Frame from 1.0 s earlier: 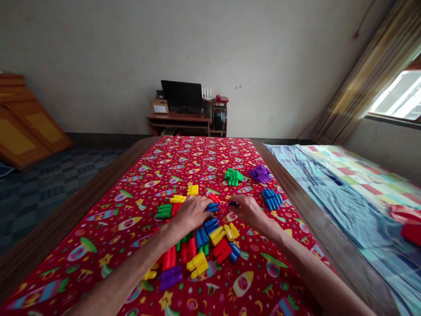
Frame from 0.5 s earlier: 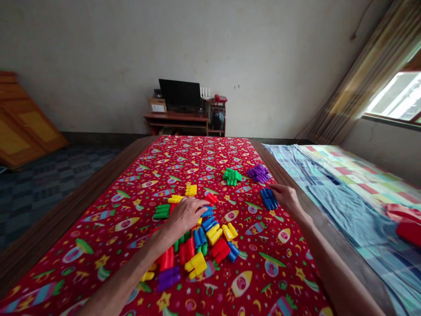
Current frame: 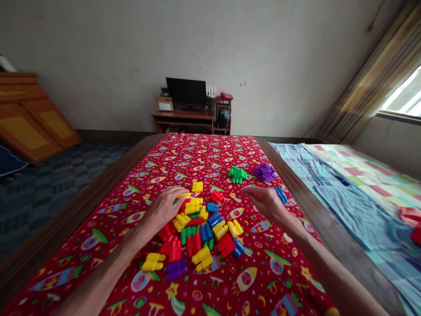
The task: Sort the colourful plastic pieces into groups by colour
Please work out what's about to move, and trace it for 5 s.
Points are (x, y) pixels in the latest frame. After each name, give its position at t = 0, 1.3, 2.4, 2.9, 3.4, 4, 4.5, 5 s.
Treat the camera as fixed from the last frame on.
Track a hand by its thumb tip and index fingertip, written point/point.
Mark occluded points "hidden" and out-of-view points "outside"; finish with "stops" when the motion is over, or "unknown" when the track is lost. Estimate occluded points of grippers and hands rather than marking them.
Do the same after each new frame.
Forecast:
blue plastic block: (212, 207) (282, 203) (282, 206) hidden hidden hidden hidden hidden
blue plastic block: (215, 219) (215, 219) (247, 200) (276, 203) (274, 207) stops
left hand: (185, 196)/(190, 195) (181, 201)/(186, 194) (181, 201)/(186, 194) (181, 201)/(186, 194) (181, 201)/(186, 194) (180, 201)/(186, 195) (180, 201)/(186, 194) (176, 197)/(180, 195)
right hand: (248, 195)/(241, 196) (280, 203)/(279, 195) (250, 207)/(241, 199) (286, 208)/(274, 193) (277, 213)/(271, 204) (282, 208)/(284, 197) (280, 206)/(279, 194) (216, 222)/(213, 218)

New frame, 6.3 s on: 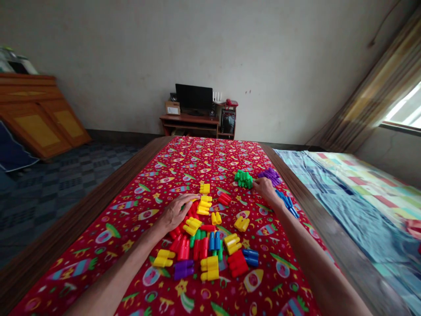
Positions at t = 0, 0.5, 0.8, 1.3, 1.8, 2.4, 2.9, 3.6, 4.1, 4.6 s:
green plastic block: (198, 235) (198, 235) (198, 235) (198, 235) (206, 233) (233, 188) (249, 172) hidden hidden hidden
green plastic block: hidden hidden hidden (180, 208) (182, 198) (203, 203) (206, 203) (220, 194) (252, 177) (251, 178)
left hand: (192, 202)/(200, 200) (188, 199)/(194, 193) (186, 199)/(193, 191) (187, 211)/(189, 195) (185, 193)/(189, 185) (207, 204)/(205, 195) (208, 205)/(209, 197) (208, 202)/(207, 195) (201, 197)/(206, 198) (199, 206)/(201, 196)
right hand: (254, 183)/(256, 191) (206, 216)/(203, 217) (196, 241)/(198, 227) (206, 224)/(201, 224) (199, 235)/(203, 231) (235, 185)/(236, 186) (254, 170)/(251, 171) (222, 194)/(222, 198) (255, 174)/(255, 179) unknown

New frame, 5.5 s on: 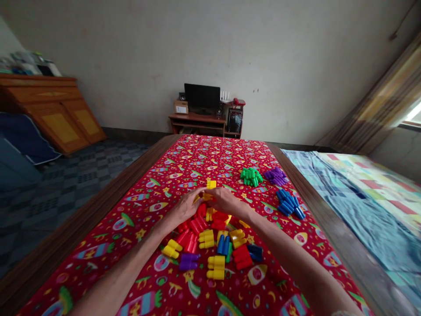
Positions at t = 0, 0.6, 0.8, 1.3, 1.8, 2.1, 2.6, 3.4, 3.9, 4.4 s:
blue plastic block: (255, 253) (255, 253) (255, 253) (255, 253) (255, 250) (263, 239) (281, 203) hidden hidden hidden
blue plastic block: (224, 245) (224, 245) (224, 245) (224, 245) (224, 245) (224, 245) (224, 245) (216, 237) (236, 221) (291, 203)
yellow plastic block: (209, 197) (251, 200) stops
yellow plastic block: (203, 197) (204, 196) (218, 214) (259, 197) stops
left hand: (203, 198)/(208, 192) (206, 190)/(207, 178) (219, 202)/(216, 186) (223, 215)/(228, 203) (228, 223)/(232, 221) (244, 261)/(254, 250) (227, 271)/(239, 240) (221, 228)/(224, 223) (230, 219)/(231, 204) (222, 210)/(227, 211)
right hand: (210, 201)/(203, 195) (244, 201)/(241, 193) (221, 218)/(210, 203) (262, 200)/(260, 195) (254, 255)/(249, 243) (263, 241)/(259, 239) (280, 199)/(278, 199) (231, 237)/(229, 236) (240, 226)/(233, 211) (291, 203)/(291, 194)

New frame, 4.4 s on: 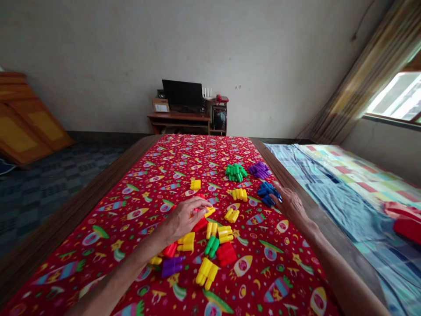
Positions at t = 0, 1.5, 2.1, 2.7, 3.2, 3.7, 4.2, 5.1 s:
purple plastic block: (172, 267) (183, 237) (258, 158) (259, 166) (260, 165) (260, 165) (261, 166) (257, 165)
left hand: (205, 209)/(210, 210) (170, 209)/(177, 203) (173, 214)/(179, 208) stops
right hand: (272, 194)/(273, 186) (184, 240)/(185, 239) (256, 160)/(257, 160) (258, 156)/(258, 160) (262, 162)/(260, 165) unknown

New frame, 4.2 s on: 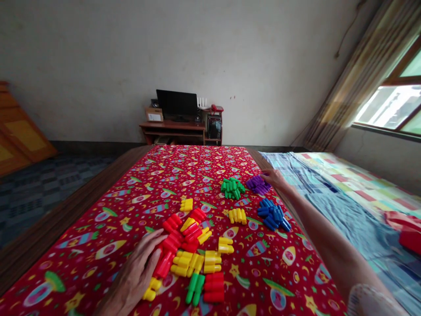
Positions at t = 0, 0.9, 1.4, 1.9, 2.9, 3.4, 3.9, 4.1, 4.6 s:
yellow plastic block: (234, 216) (234, 216) (234, 216) (234, 216) (232, 217) (231, 217) (224, 225) stops
left hand: (156, 250)/(165, 237) (156, 251)/(166, 237) (157, 250)/(166, 238) (158, 250)/(167, 237) (172, 258)/(180, 237) (178, 236)/(182, 237) (196, 243)/(203, 230) (188, 239)/(192, 230) (185, 238)/(189, 225)
right hand: (260, 175)/(259, 174) (260, 172)/(262, 184) (255, 180)/(255, 174) unknown

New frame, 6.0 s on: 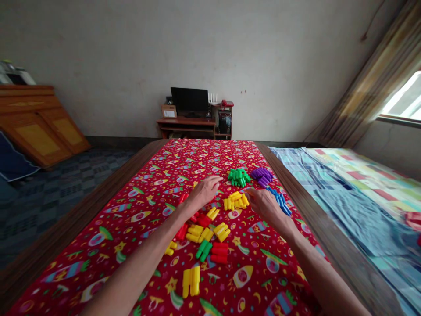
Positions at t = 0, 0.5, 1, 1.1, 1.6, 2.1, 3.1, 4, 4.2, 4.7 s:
yellow plastic block: (195, 184) (194, 192) (209, 202) (214, 206) (231, 207) (243, 203) hidden hidden hidden hidden
yellow plastic block: (212, 213) (210, 214) (226, 215) (236, 209) (239, 211) (242, 210) hidden hidden hidden hidden
yellow plastic block: (222, 232) (222, 232) (222, 232) (222, 232) (222, 232) (222, 232) (234, 203) hidden hidden hidden
yellow plastic block: (195, 233) (195, 233) (195, 233) (195, 233) (195, 233) (195, 233) (198, 236) (231, 206) (250, 190) (248, 199)
left hand: (217, 186)/(223, 180) (195, 191)/(201, 185) (214, 203)/(219, 196) (218, 208)/(224, 199) (229, 213)/(232, 209) (202, 201)/(207, 194) (194, 241)/(203, 232) (229, 208)/(228, 205) (226, 215)/(230, 213) (211, 253)/(221, 234)
right hand: (249, 197)/(249, 203) (216, 229)/(205, 222) (228, 220)/(224, 219) (236, 213)/(232, 215) (236, 213)/(228, 212) (250, 198)/(244, 198) (232, 213)/(226, 202) (237, 206)/(229, 207) (253, 191)/(247, 191) (253, 193)/(252, 200)

